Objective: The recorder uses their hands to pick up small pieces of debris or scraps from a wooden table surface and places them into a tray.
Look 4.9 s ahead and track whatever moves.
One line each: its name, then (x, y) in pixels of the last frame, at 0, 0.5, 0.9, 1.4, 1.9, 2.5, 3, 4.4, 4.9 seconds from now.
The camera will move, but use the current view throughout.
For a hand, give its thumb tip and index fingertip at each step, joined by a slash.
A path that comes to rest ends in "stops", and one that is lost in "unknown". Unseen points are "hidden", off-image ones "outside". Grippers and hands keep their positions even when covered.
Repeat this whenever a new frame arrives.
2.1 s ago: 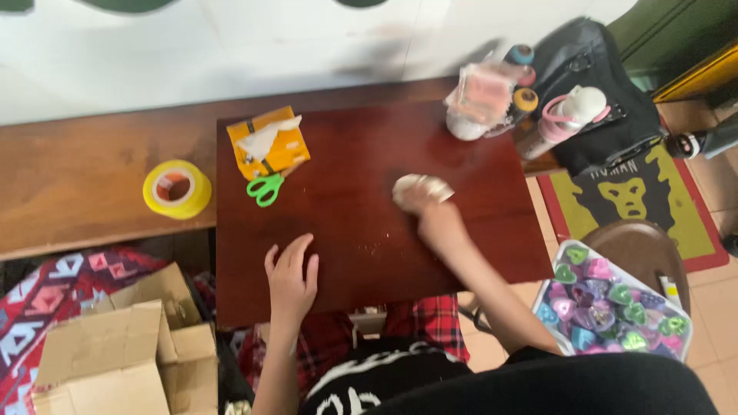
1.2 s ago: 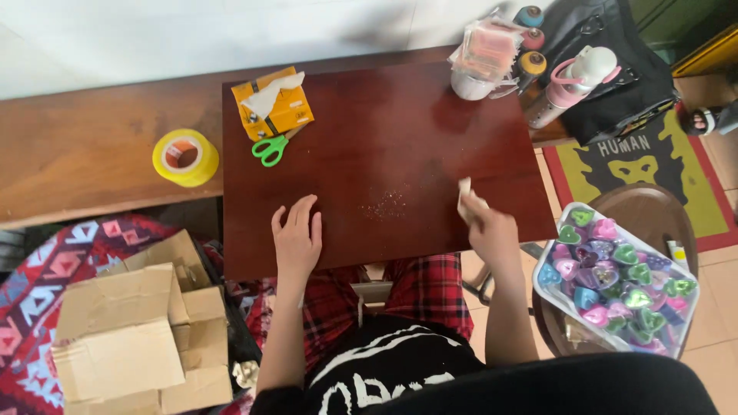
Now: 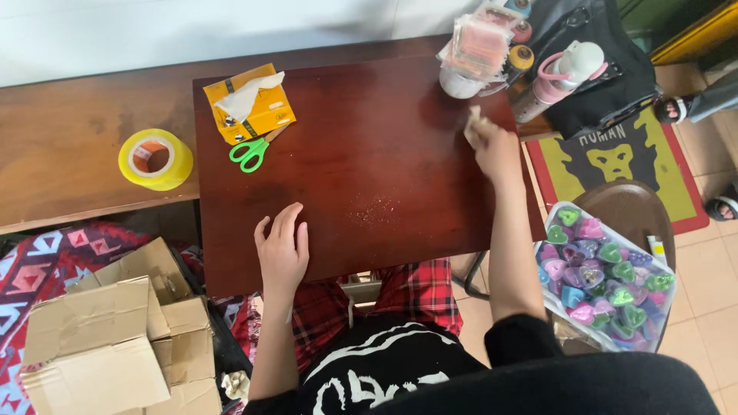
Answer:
crumpled beige tissue: (475, 126) (421, 129) (418, 163) (482, 110) (453, 160) (433, 222) (426, 210) (336, 189) (366, 187)
right hand: (478, 135)/(469, 127) (437, 148)/(424, 143) (436, 177)/(415, 162) (480, 128)/(468, 111) (460, 177)/(449, 157) (444, 236)/(423, 224) (449, 221)/(436, 210) (350, 199)/(339, 193) (385, 199)/(368, 196)

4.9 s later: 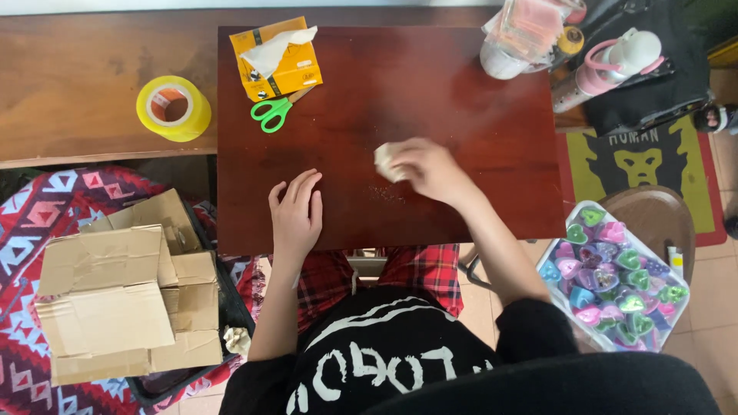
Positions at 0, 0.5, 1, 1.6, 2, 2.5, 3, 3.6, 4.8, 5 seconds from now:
crumpled beige tissue: (390, 161) (403, 182) (400, 146) (390, 120) (374, 110) (399, 143) (440, 135) (398, 124) (365, 161) (484, 107)
left hand: (317, 192)/(318, 175) (320, 191)/(321, 177) (318, 172)/(311, 152) (293, 83)/(288, 56) (371, 119)/(375, 90) (355, 184)/(359, 171) (301, 181)/(300, 165) stops
right hand: (408, 175)/(392, 171) (411, 191)/(411, 183) (407, 157)/(400, 154) (401, 124)/(397, 120) (373, 106)/(369, 101) (424, 149)/(412, 139) (440, 142)/(440, 137) (400, 137)/(395, 141) (378, 165)/(377, 164) (485, 116)/(480, 108)

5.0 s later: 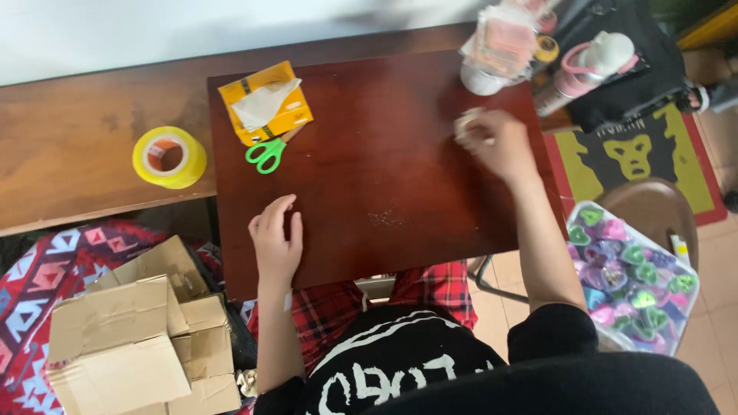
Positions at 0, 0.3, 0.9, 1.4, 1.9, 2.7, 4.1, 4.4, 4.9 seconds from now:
crumpled beige tissue: (469, 126) (424, 189) (419, 161) (434, 184) (388, 225) (409, 220) (429, 199) (385, 209) (396, 196)
left hand: (298, 214)/(293, 197) (298, 212)/(295, 196) (295, 212)/(291, 197) (298, 214)/(294, 197) (296, 214)/(292, 198) (378, 265)/(340, 198) (307, 228)/(296, 209) stops
right hand: (472, 133)/(466, 126) (442, 187)/(443, 186) (434, 173)/(423, 168) (443, 196)/(442, 198) (405, 229)/(400, 226) (415, 235)/(415, 230) (430, 199)/(432, 191) (395, 223)/(395, 217) (402, 202)/(403, 196)

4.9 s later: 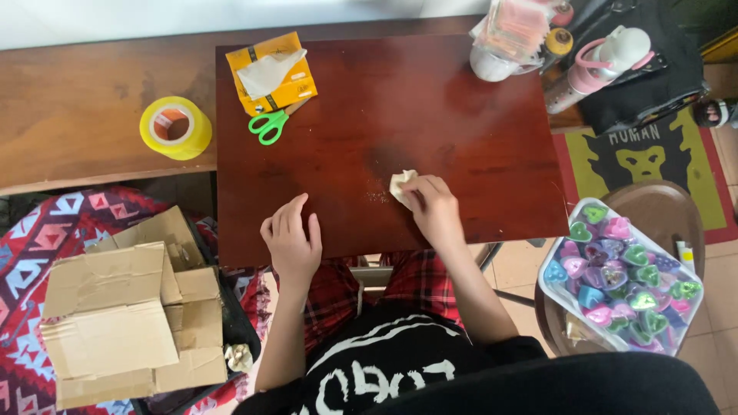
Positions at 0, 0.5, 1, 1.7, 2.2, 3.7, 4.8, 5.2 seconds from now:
crumpled beige tissue: (402, 187) (386, 207) (445, 196) (392, 204) (441, 200) (409, 227) (343, 124) (330, 170)
left hand: (312, 214)/(303, 196) (311, 215)/(302, 198) (311, 213)/(304, 197) (258, 275)/(291, 194) (297, 214)/(298, 210) (305, 212)/(306, 211) stops
right hand: (408, 193)/(409, 187) (394, 213)/(394, 206) (439, 195)/(446, 198) (404, 218)/(400, 210) (440, 204)/(440, 197) (417, 228)/(411, 230) (351, 126)/(346, 124) (347, 175)/(346, 178)

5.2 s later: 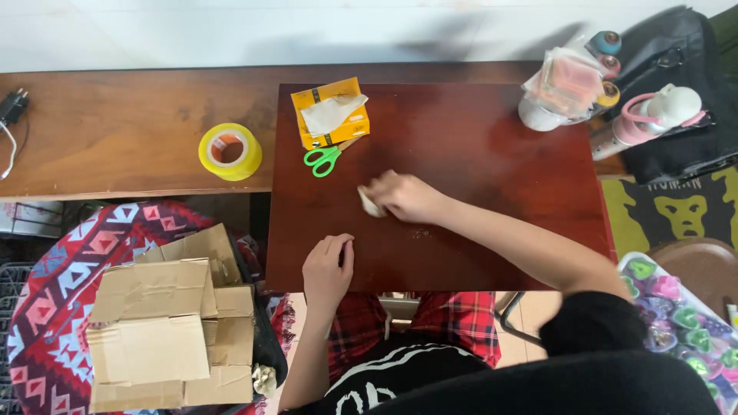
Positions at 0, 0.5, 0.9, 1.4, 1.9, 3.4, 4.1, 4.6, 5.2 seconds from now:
crumpled beige tissue: (370, 201) (401, 84) (429, 184) (448, 202) (415, 209) (548, 211) (460, 262) (465, 262) (435, 249)
right hand: (386, 206)/(385, 209) (409, 89)/(402, 84) (444, 190)/(439, 187) (451, 211)/(448, 208) (428, 218)/(409, 215) (547, 221)/(540, 216) (472, 284)/(449, 273) (478, 280)/(452, 271) (447, 262)/(428, 261)

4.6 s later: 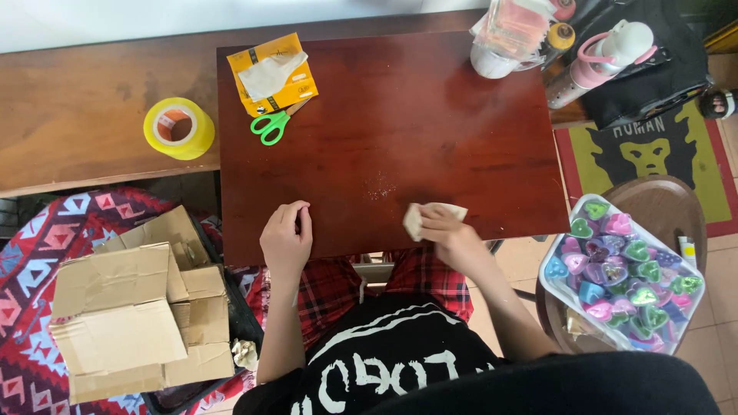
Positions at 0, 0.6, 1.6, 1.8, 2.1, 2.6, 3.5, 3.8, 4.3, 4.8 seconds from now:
crumpled beige tissue: (429, 218) (398, 207) (375, 114) (372, 115) (362, 124) (370, 162) (379, 196) (392, 203) (399, 206) (399, 150)
left hand: (305, 206)/(305, 205) (303, 209)/(305, 208) (289, 107)/(268, 76) (273, 87)/(271, 80) (330, 121)/(331, 121) (351, 154)/(359, 147) (364, 204)/(370, 197) (382, 213)/(379, 208) (393, 214)/(386, 199) (300, 191)/(291, 178)
right hand: (443, 235)/(416, 228) (411, 220)/(391, 220) (385, 99)/(365, 93) (381, 98)/(360, 92) (374, 106)/(350, 100) (382, 153)/(363, 147) (394, 186)/(373, 187) (395, 218)/(387, 203) (408, 208)/(402, 204) (406, 148)/(408, 136)

